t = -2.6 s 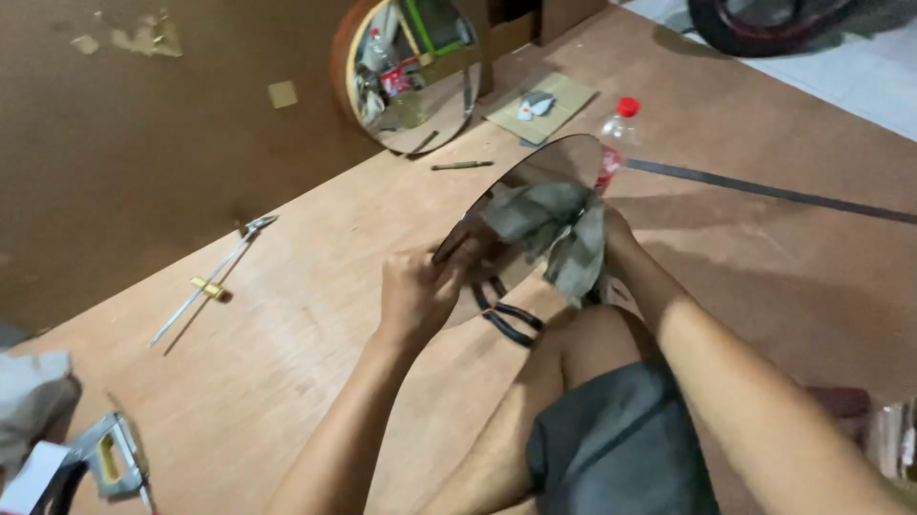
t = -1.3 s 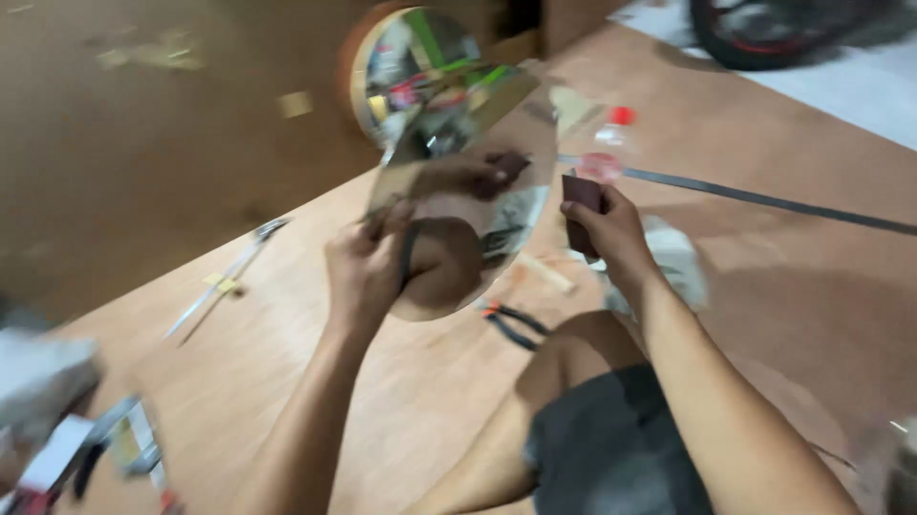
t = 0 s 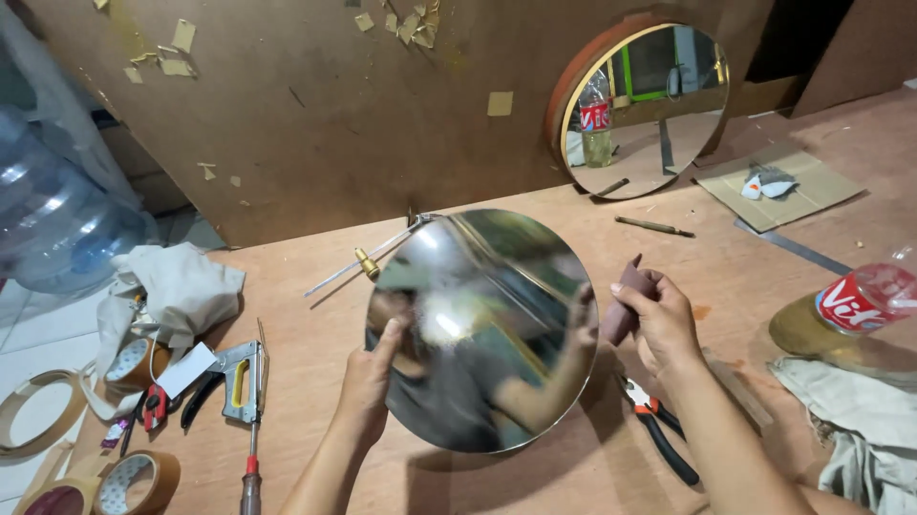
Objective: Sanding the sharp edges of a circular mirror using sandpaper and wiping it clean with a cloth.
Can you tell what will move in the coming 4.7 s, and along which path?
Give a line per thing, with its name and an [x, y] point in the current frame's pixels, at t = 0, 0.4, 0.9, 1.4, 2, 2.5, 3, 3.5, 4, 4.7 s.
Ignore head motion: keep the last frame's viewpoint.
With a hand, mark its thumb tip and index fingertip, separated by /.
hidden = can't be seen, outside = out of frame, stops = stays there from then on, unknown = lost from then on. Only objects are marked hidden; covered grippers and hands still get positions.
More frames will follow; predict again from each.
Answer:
frameless round mirror: [481, 330] [493, 348] [509, 350] [518, 351] [518, 353] [527, 353] [538, 356] [523, 371] [524, 391] [532, 396]
folded maroon sandpaper: [626, 298] [625, 282] [607, 265] [587, 258] [590, 257] [578, 254] [549, 269] [609, 282] [540, 316] [553, 322]
left hand: [395, 327]/[415, 327] [429, 337]/[433, 348] [449, 346]/[444, 372] [476, 353]/[463, 382] [474, 350]/[471, 362] [487, 358]/[475, 378] [489, 363]/[487, 382] [511, 340]/[489, 329] [500, 359]/[498, 348] [517, 358]/[513, 362]
right hand: [623, 290]/[633, 276] [627, 282]/[636, 271] [612, 294]/[601, 252] [594, 286]/[570, 236] [597, 282]/[574, 234] [590, 280]/[559, 238] [571, 302]/[524, 261] [617, 295]/[578, 246] [562, 339]/[515, 292] [567, 333]/[528, 292]

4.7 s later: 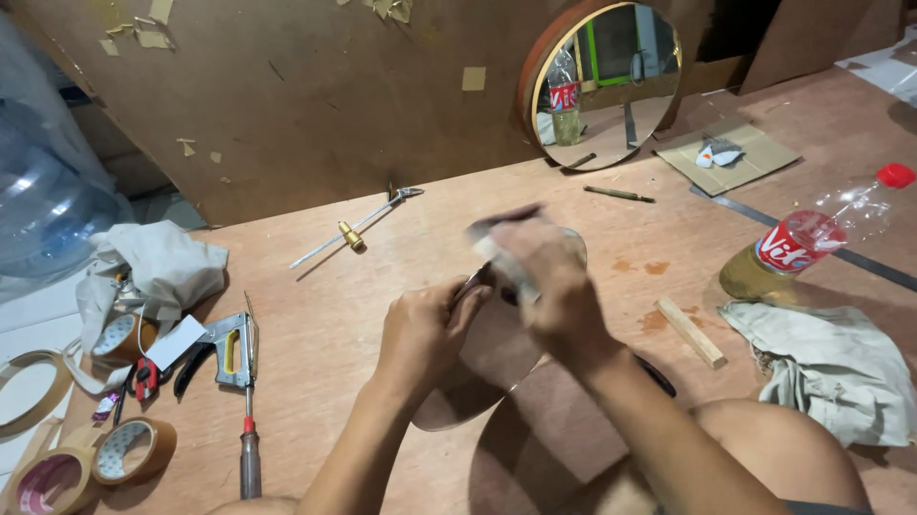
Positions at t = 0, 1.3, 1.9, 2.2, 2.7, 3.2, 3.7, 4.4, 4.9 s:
frameless round mirror: [497, 329] [494, 325] [500, 329] [498, 327] [490, 322] [491, 314] [487, 311] [482, 300] [495, 305]
folded maroon sandpaper: [504, 235] [554, 224] [513, 232] [557, 223] [575, 240] [586, 228] [578, 225] [544, 198] [561, 196]
left hand: [482, 295]/[479, 302] [489, 294]/[486, 297] [491, 290]/[487, 297] [492, 289]/[489, 297] [467, 288]/[466, 283] [398, 268]/[411, 285] [399, 268]/[414, 285] [455, 275]/[460, 277] [484, 281]/[485, 283]
right hand: [527, 270]/[490, 233] [573, 251]/[543, 217] [532, 269]/[488, 243] [581, 254]/[548, 213] [582, 259]/[559, 226] [598, 247]/[579, 201] [595, 251]/[570, 206] [561, 242]/[531, 191] [568, 236]/[543, 186]

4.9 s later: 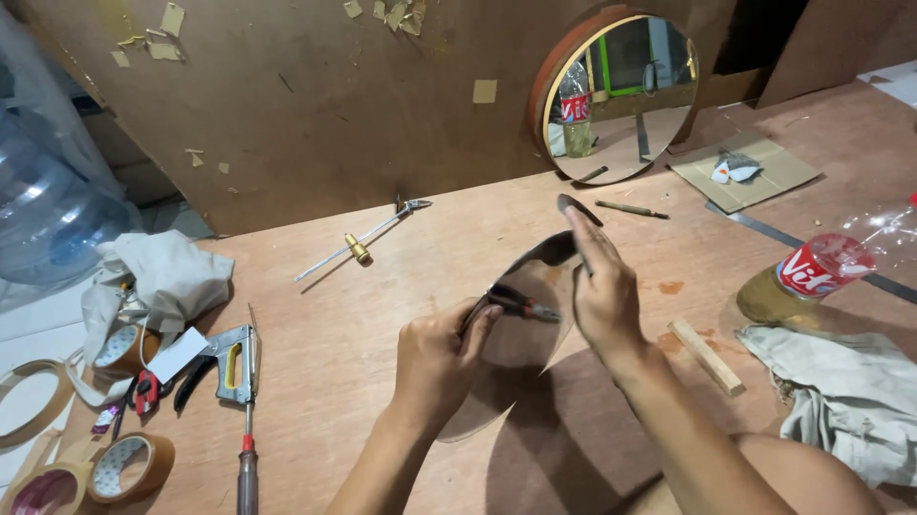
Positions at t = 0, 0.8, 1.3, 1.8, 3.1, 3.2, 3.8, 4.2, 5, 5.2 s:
frameless round mirror: [509, 336] [514, 340] [528, 335] [531, 343] [546, 317] [544, 321] [531, 326] [532, 333] [539, 314] [540, 314]
folded maroon sandpaper: [579, 219] [550, 252] [526, 253] [561, 239] [618, 220] [608, 226] [581, 227] [555, 234] [565, 228] [575, 219]
left hand: [497, 311]/[497, 312] [510, 322]/[511, 326] [516, 317]/[511, 328] [521, 323]/[520, 328] [495, 342]/[504, 332] [492, 329]/[502, 324] [508, 320]/[511, 325] [513, 318]/[514, 329] [489, 348]/[494, 323] [492, 345]/[501, 346]
right hand: [585, 261]/[560, 209] [585, 275]/[542, 260] [532, 289]/[505, 284] [571, 265]/[547, 248] [637, 257]/[598, 218] [626, 271]/[595, 219] [607, 266]/[569, 215] [577, 261]/[538, 234] [571, 255]/[536, 233] [591, 251]/[551, 223]

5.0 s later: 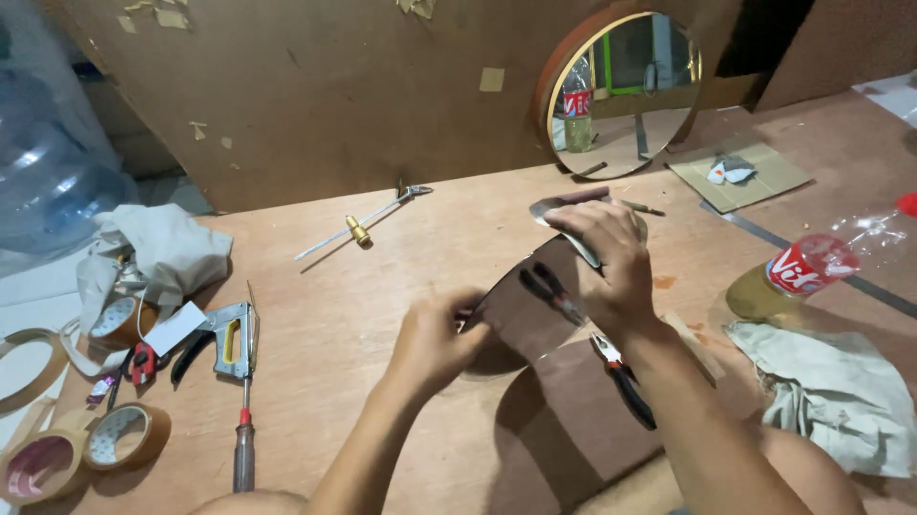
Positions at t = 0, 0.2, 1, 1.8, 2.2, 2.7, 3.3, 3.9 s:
frameless round mirror: [537, 298] [539, 298] [520, 311] [523, 306] [541, 296] [520, 310] [511, 311] [511, 308]
folded maroon sandpaper: [567, 213] [577, 205] [600, 245] [550, 222] [594, 198] [600, 244] [585, 213] [571, 205]
left hand: [488, 328]/[493, 305] [490, 326]/[499, 327] [494, 285]/[496, 293] [521, 292]/[517, 303] [488, 326]/[495, 301] [480, 297]/[484, 286] [483, 286]/[487, 279] [488, 287]/[488, 277]
right hand: [572, 240]/[539, 217] [591, 237]/[554, 208] [589, 259]/[577, 218] [569, 257]/[531, 229] [612, 229]/[578, 201] [589, 271]/[568, 219] [571, 267]/[569, 202] [565, 257]/[556, 195]

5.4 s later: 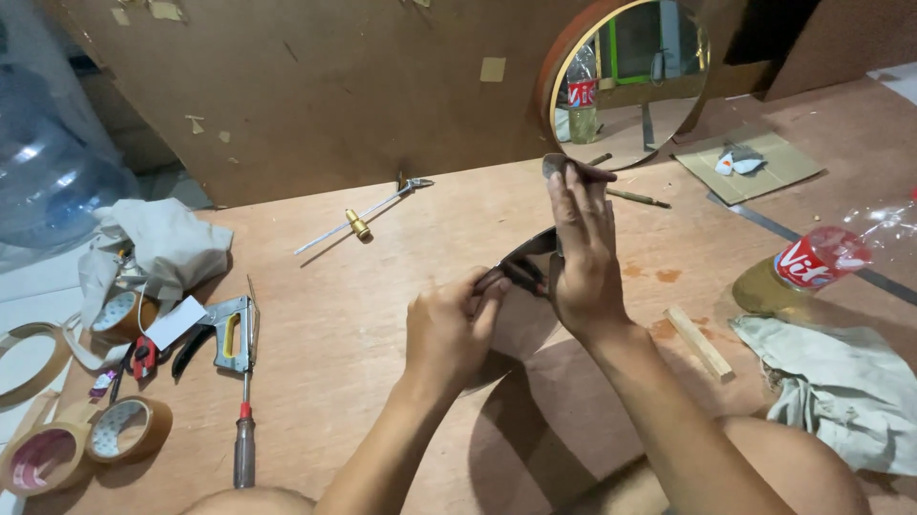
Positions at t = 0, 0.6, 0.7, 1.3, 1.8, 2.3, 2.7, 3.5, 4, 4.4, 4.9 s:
folded maroon sandpaper: [573, 183] [517, 217] [577, 193] [580, 190] [529, 212] [592, 190] [561, 202] [602, 205] [584, 195] [503, 212] [574, 193]
left hand: [507, 291]/[504, 284] [490, 291]/[491, 285] [495, 291]/[493, 285] [498, 286]/[495, 278] [499, 294]/[506, 288] [464, 298]/[475, 295] [452, 310]/[463, 311] [469, 272]/[473, 285] [485, 277]/[472, 283] [491, 290]/[483, 288] [481, 292]/[471, 286]
right hand: [564, 229]/[548, 171] [521, 272]/[484, 224] [557, 255]/[555, 188] [563, 258]/[556, 184] [533, 274]/[495, 218] [596, 254]/[571, 192] [566, 261]/[533, 199] [585, 263]/[593, 185] [566, 257]/[563, 192] [511, 281]/[466, 235] [557, 263]/[547, 197]

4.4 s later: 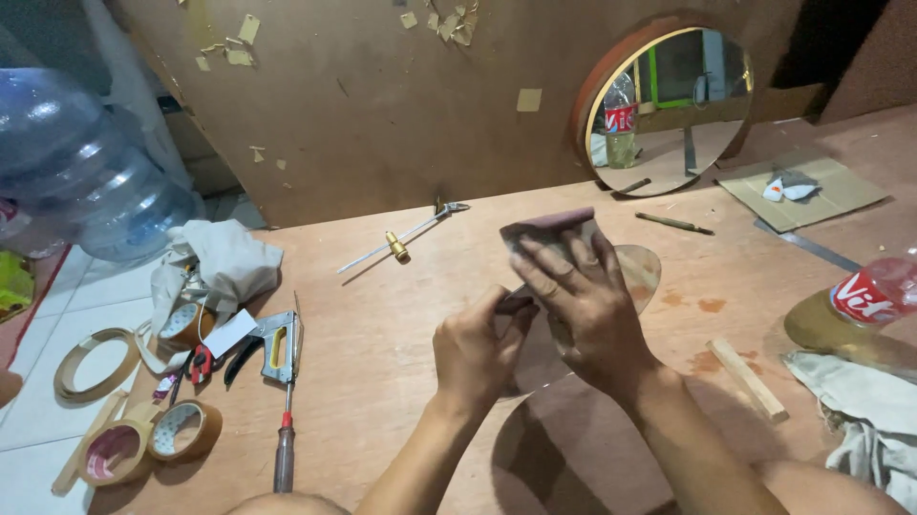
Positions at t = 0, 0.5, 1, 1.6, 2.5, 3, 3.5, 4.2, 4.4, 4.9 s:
folded maroon sandpaper: [546, 236] [618, 219] [644, 233] [644, 232] [555, 235] [592, 216] [582, 233] [637, 222] [560, 240] [594, 229]
left hand: [532, 311]/[524, 309] [522, 312]/[512, 307] [526, 314]/[518, 307] [532, 315]/[522, 309] [532, 315]/[526, 312] [550, 322]/[542, 322] [529, 314]/[519, 310] [531, 319]/[522, 316] [536, 321]/[533, 318] [544, 323]/[538, 324]
right hand: [552, 303]/[510, 257] [599, 287]/[590, 222] [631, 285]/[640, 218] [637, 284]/[640, 213] [559, 289]/[522, 245] [595, 270]/[556, 218] [578, 288]/[545, 237] [624, 287]/[614, 218] [556, 297]/[524, 250] [584, 294]/[553, 240]

